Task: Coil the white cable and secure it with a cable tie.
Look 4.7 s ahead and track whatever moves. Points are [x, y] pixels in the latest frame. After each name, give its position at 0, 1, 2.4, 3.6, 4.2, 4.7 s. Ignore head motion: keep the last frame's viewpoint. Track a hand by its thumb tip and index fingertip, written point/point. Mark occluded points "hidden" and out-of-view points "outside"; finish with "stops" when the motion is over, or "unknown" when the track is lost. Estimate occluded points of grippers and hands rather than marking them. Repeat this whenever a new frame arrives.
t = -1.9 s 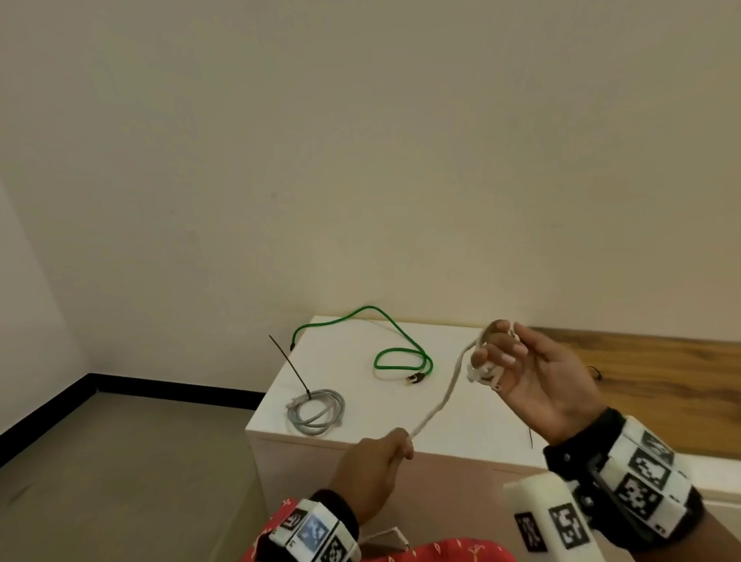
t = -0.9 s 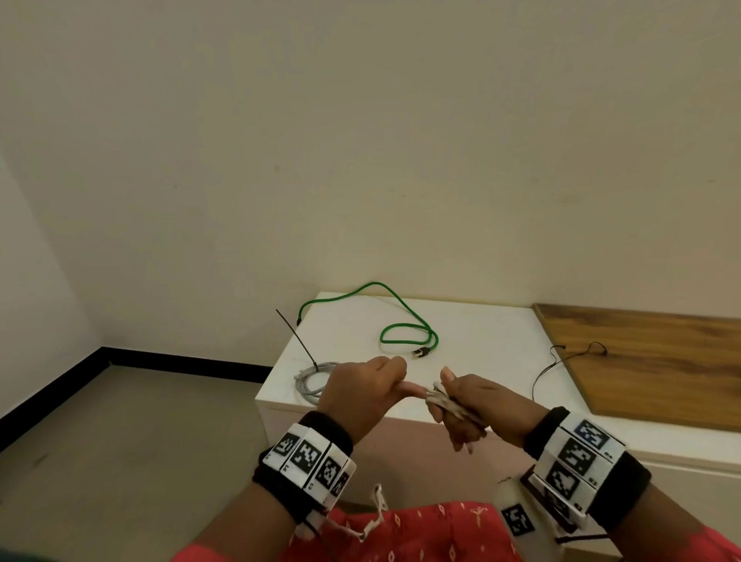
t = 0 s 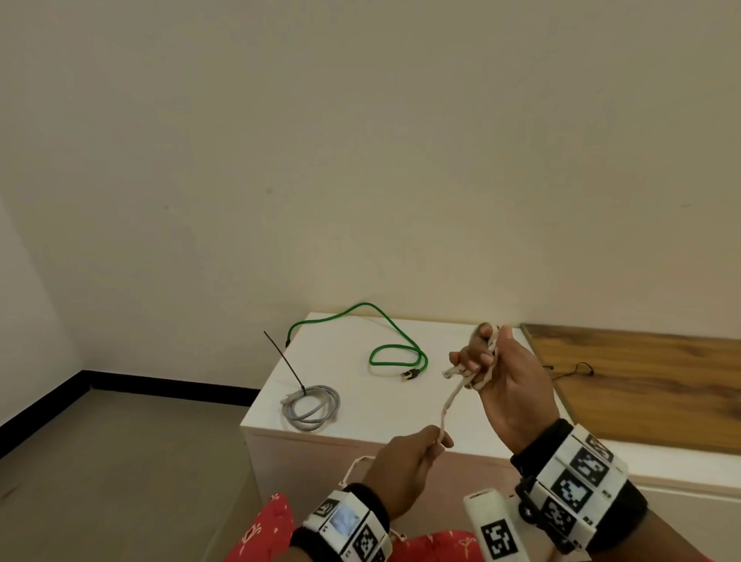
white cable: [475, 369] [435, 438] [473, 365] [480, 377] [470, 379] [442, 450]
left hand: [438, 438]/[449, 440] [428, 412]/[386, 416] [439, 475]/[443, 451] [405, 427]/[415, 419] [447, 477]/[444, 462] [419, 412]/[397, 417]
right hand: [506, 320]/[479, 336] [414, 410]/[435, 458] [452, 359]/[441, 365] [506, 345]/[501, 355] [464, 346]/[446, 364] [404, 410]/[423, 458]

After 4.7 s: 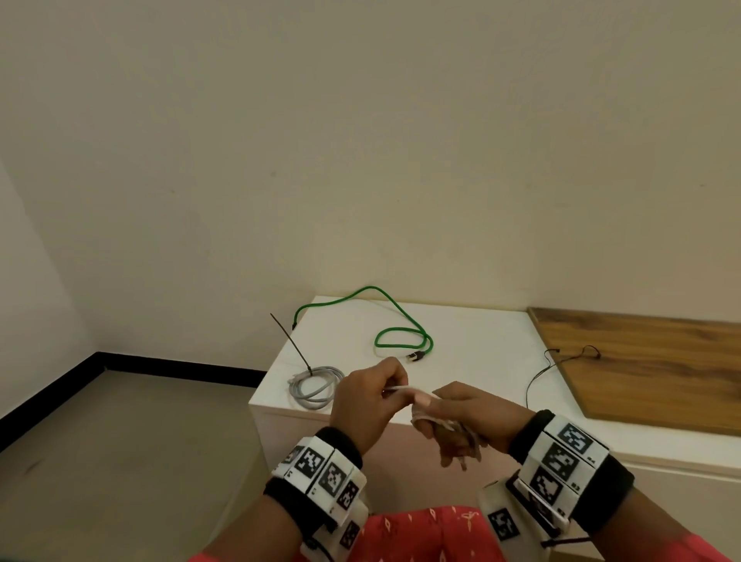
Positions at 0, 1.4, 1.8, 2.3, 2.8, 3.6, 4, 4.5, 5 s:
white cable: [446, 425] [450, 433] [442, 447] [426, 445] [414, 422] [432, 409] [447, 397] [432, 385] [425, 387]
black cable tie: [575, 356] [575, 356] [575, 356] [575, 356] [575, 356] [575, 356] [575, 356] [568, 354] [552, 349]
left hand: [424, 389]/[402, 394] [463, 432]/[435, 411] [454, 434]/[436, 379] [440, 425]/[420, 373] [405, 361]/[401, 377] [419, 383]/[431, 393] [432, 378]/[441, 385] [420, 373]/[425, 375] [412, 377]/[417, 377]
right hand: [408, 387]/[427, 433] [413, 384]/[417, 418] [400, 390]/[405, 440] [405, 380]/[408, 424] [417, 378]/[409, 385] [432, 382]/[430, 378] [476, 363]/[476, 361] [582, 351]/[588, 351] [565, 351]/[566, 359]

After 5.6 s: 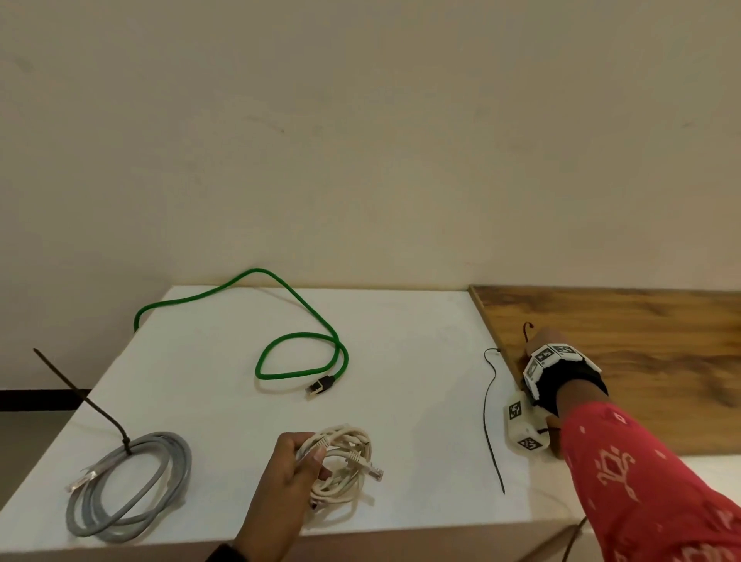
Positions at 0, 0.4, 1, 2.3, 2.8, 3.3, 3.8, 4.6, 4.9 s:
white cable: [337, 465] [335, 469] [313, 526] [335, 540] outside outside outside outside outside
black cable tie: [527, 334] [532, 334] outside outside outside outside outside outside outside
left hand: [316, 448]/[324, 448] [315, 449]/[322, 453] [281, 497]/[281, 494] [299, 557]/[309, 487] outside/[320, 519] outside/[279, 550] outside outside outside
right hand: [532, 372]/[530, 376] [544, 341]/[545, 343] outside outside outside outside outside outside outside

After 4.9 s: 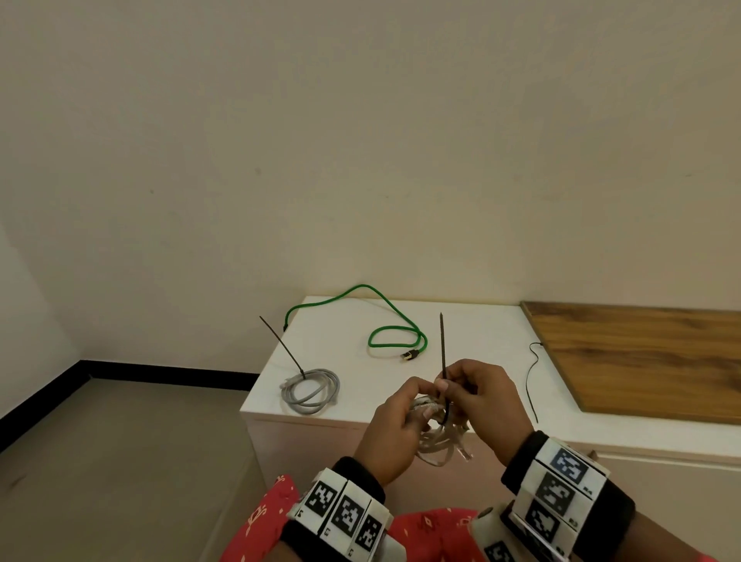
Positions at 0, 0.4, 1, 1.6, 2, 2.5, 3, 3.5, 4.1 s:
white cable: [438, 431] [426, 426] [406, 419] [411, 428] [412, 428] [413, 424] [416, 426] [421, 428] [444, 439]
black cable tie: [445, 371] [436, 370] [424, 393] [409, 405] [411, 404] [410, 405] [413, 407] [429, 400] [445, 404]
left hand: [432, 404]/[447, 400] [412, 389]/[425, 391] [397, 383]/[404, 381] [405, 388]/[409, 393] [406, 388]/[411, 395] [404, 383]/[410, 392] [406, 384]/[410, 392] [416, 396]/[422, 400] [435, 398]/[438, 406]
right hand: [437, 380]/[435, 388] [426, 384]/[427, 394] [415, 400]/[411, 415] [412, 406]/[415, 439] [415, 403]/[417, 436] [414, 401]/[416, 434] [414, 400]/[415, 431] [421, 383]/[422, 408] [443, 362]/[447, 375]

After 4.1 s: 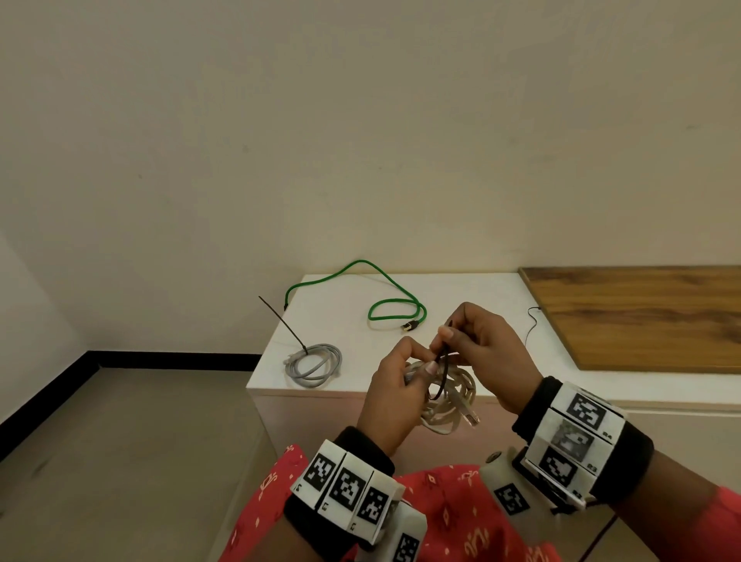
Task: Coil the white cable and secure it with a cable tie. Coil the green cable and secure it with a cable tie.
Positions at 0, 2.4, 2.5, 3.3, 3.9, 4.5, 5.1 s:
white cable: [445, 399] [438, 426] [440, 410] [412, 384] [387, 360] stops
black cable tie: [445, 365] hidden [440, 366] [406, 347] [383, 335] [373, 331] [373, 331]
left hand: [435, 360]/[437, 367] [426, 386]/[415, 384] [429, 378]/[435, 379] [395, 350]/[395, 359] [369, 349]/[371, 344] [370, 351]/[372, 331] [379, 360]/[376, 335]
right hand: [441, 326]/[445, 337] [412, 361]/[416, 356] [436, 301]/[451, 310] [425, 371]/[420, 364] [408, 357]/[404, 346] [426, 331]/[418, 326] [433, 301]/[441, 299]

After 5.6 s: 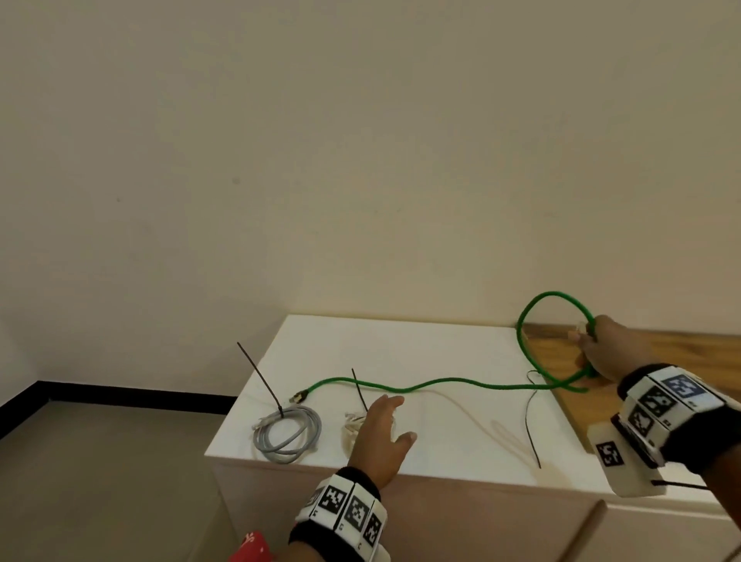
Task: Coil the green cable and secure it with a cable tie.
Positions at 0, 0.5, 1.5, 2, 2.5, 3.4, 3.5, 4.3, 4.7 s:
white cable: [365, 431] [371, 426] [368, 418] [369, 410] stops
black cable tie: [359, 389] [363, 395] [368, 389] [386, 378] stops
green cable: [509, 385] [587, 317] [548, 430] [557, 421] [511, 424] [423, 444] [386, 468] [406, 466] [466, 473]
coiled grey cable with black tie: [287, 433] [287, 433] [298, 407] stops
left hand: [411, 427]/[403, 393] [403, 467]/[397, 432] [378, 426]/[342, 390] [440, 485]/[459, 419] [495, 414]/[517, 434] [383, 364]/[391, 366] [398, 374]/[405, 379] [347, 444]/[378, 422] [448, 526]/[467, 467]
right hand: [572, 331]/[582, 343] [679, 282]/[688, 288] [547, 351]/[558, 363] [585, 352]/[573, 350] [552, 356]/[540, 363] [523, 531]/[447, 420] [504, 465]/[443, 421] [524, 372]/[522, 398] [532, 390]/[516, 391]

